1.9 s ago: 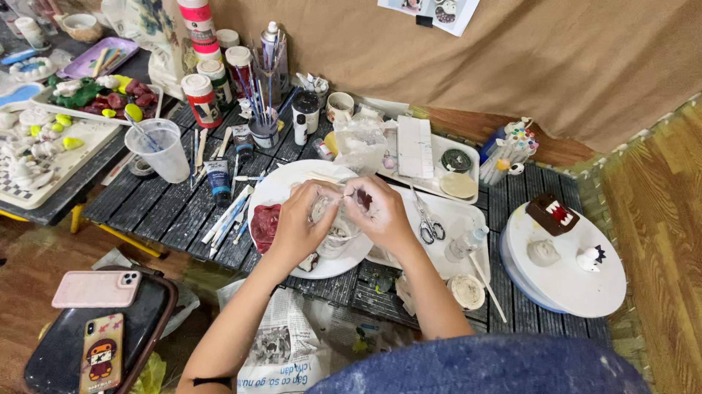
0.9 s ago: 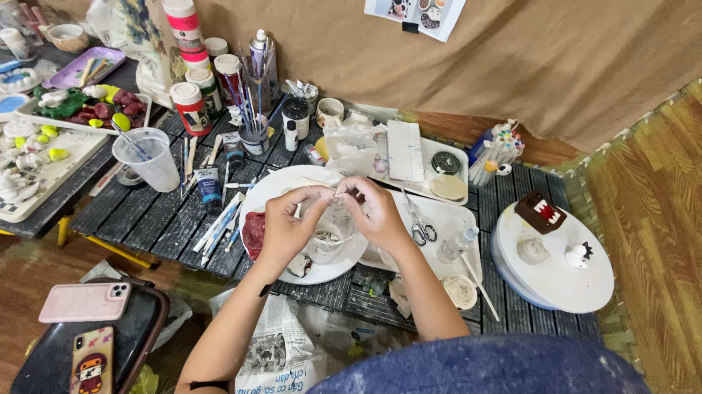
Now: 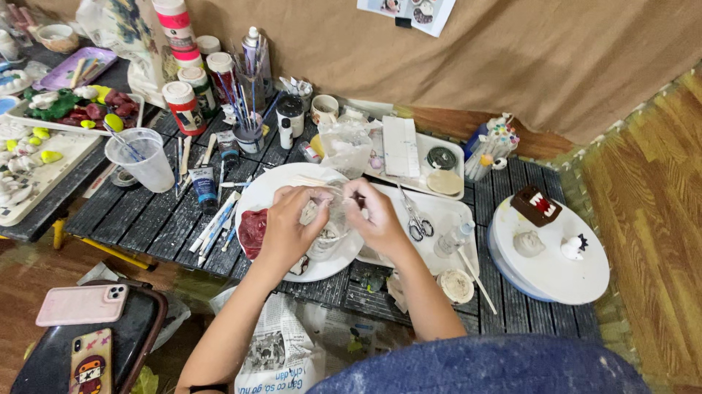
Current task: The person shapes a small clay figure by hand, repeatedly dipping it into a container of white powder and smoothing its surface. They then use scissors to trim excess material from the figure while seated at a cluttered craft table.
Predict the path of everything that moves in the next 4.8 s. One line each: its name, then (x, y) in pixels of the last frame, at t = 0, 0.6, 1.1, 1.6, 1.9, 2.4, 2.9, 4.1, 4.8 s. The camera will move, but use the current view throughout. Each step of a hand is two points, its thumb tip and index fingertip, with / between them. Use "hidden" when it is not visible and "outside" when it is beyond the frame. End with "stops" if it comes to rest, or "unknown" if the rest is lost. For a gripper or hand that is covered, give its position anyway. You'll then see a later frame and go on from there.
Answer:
green and white clay lump: (299, 265) (299, 265) (299, 265) (299, 265) (299, 265) (299, 265) (299, 265) (299, 273) (326, 262)
tiny white clay bit: (330, 198) (321, 208) (355, 220) hidden hidden hidden hidden hidden hidden
left hand: (328, 207)/(325, 196) (320, 215)/(318, 203) (349, 227)/(349, 217) (321, 300)/(318, 291) (358, 303)/(357, 298) (351, 289)/(358, 278) (293, 282)/(278, 264) (312, 291)/(301, 256) (337, 281)/(321, 238)
right hand: (346, 203)/(348, 202) (388, 225)/(389, 224) (357, 223)/(357, 219) (348, 208)/(350, 200) (355, 202)/(347, 194) (383, 287)/(378, 269) (364, 284)/(361, 274) (320, 274)/(318, 266) (341, 259)/(331, 247)

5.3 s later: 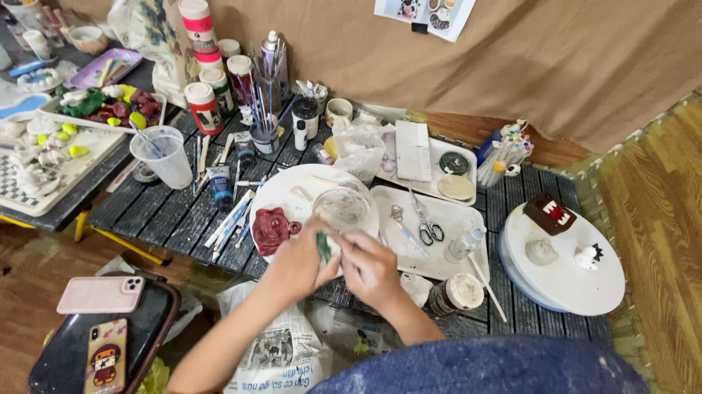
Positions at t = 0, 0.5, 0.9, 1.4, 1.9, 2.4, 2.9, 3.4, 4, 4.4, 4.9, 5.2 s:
green and white clay lump: (327, 247) (341, 192) (337, 191) (342, 189) (343, 179) (346, 188) (376, 185) (405, 235) hidden hidden hidden hidden
small white clay piece with green flecks: hidden hidden hidden hidden hidden hidden (328, 185) (343, 202) (344, 207) (341, 209) (339, 201) (339, 197)
left hand: (343, 254)/(326, 226) (347, 203)/(338, 166) (343, 204)/(334, 166) (344, 206)/(335, 168) (336, 185)/(330, 162) (330, 186)/(327, 169) (332, 195)/(336, 182) (343, 212)/(338, 196) (336, 218)/(336, 203) (337, 217)/(338, 203) (335, 213)/(336, 192) (334, 211)/(337, 188)
right hand: (345, 248)/(333, 228) (348, 205)/(348, 174) (341, 207)/(345, 175) (349, 202)/(347, 169) (347, 196)/(347, 168) (358, 192)/(358, 182) (386, 192)/(385, 174) (411, 245)/(409, 232) (356, 224)/(360, 206) (351, 212)/(350, 205) (347, 203)/(351, 198) (348, 203)/(349, 191)

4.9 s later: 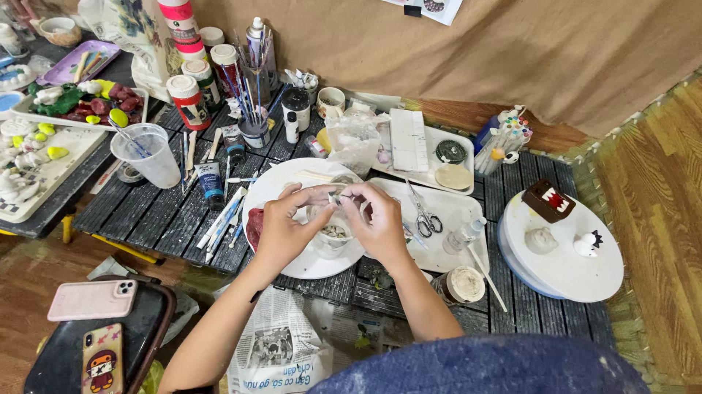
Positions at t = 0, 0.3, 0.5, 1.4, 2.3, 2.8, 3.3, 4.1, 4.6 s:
left hand: (330, 211)/(331, 190) (330, 209)/(332, 185) (330, 209)/(332, 183) (333, 209)/(332, 190) (331, 209)/(330, 197) (337, 210)/(332, 203) (332, 209)/(323, 204) (324, 211)/(323, 197) (322, 207)/(320, 196)
right hand: (343, 201)/(347, 195) (344, 200)/(345, 188) (342, 205)/(341, 184) (349, 200)/(348, 189) (349, 209)/(347, 198) (350, 204)/(352, 197) (371, 196)/(374, 191) (356, 215)/(359, 201) (345, 202)/(349, 195)

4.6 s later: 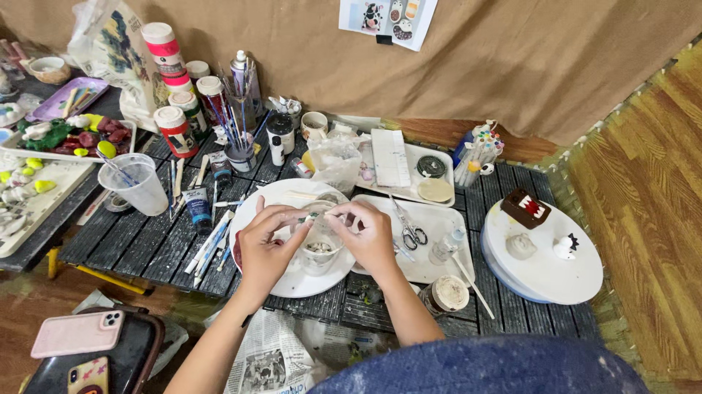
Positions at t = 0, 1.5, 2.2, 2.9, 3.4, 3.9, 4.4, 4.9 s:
right hand: (329, 221)/(333, 214) (323, 226)/(331, 228) (382, 252)/(379, 245) (325, 222)/(324, 210) (327, 217)/(326, 206) (325, 220)/(327, 208) (322, 223)/(320, 217) (324, 229)/(317, 224)

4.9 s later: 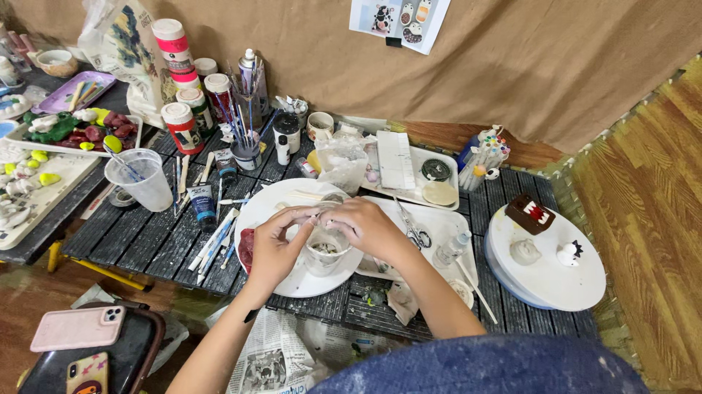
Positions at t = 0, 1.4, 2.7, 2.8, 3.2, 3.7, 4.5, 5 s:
small white clay piece with green flecks: (316, 217) (320, 217) (330, 225) (332, 226) (323, 226) (347, 226) (334, 220) (331, 211)
left hand: (313, 224)/(315, 210) (314, 226)/(314, 215) (323, 234)/(324, 224) (324, 233)/(323, 227) (318, 233)/(318, 228) (322, 309)/(321, 304) (328, 228)/(328, 220) (322, 220)/(324, 212)
right hand: (332, 228)/(325, 223) (330, 221)/(331, 211) (399, 231)/(405, 234) (385, 220)/(393, 222) (336, 231)/(330, 220) (350, 233)/(346, 220) (340, 224)/(340, 214) (341, 215)/(338, 210)

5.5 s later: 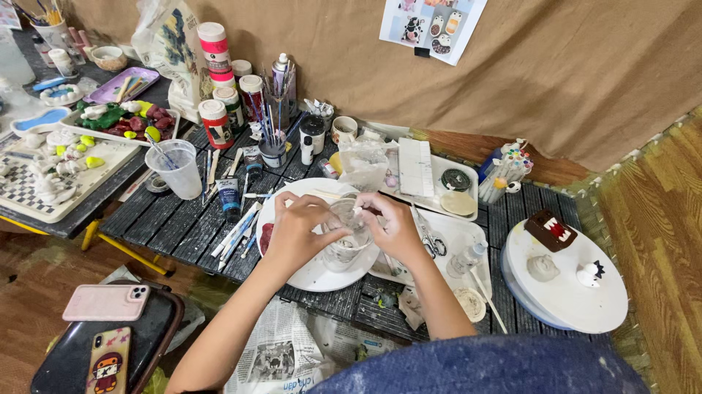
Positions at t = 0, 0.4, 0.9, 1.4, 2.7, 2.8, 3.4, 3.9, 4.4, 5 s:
small white clay piece with green flecks: (358, 210) (353, 211) (349, 211) (343, 210) (343, 216) (348, 218) (344, 214) (345, 217) (344, 219) hidden
left hand: (347, 236)/(331, 223) (347, 224)/(341, 214) (344, 218)/(346, 212) (337, 219)/(339, 210) (339, 225)/(342, 214) (342, 226)/(343, 215) (339, 219)/(338, 214) (340, 224)/(337, 219) (340, 225)/(334, 217) (327, 242)/(332, 227)
right hand: (362, 213)/(360, 204) (359, 218)/(357, 208) (360, 216)/(357, 209) (354, 218)/(351, 205) (367, 237)/(368, 223) (356, 229)/(358, 215) (354, 218)/(355, 207) (353, 223)/(351, 213) (351, 224)/(353, 216) (419, 250)/(413, 241)

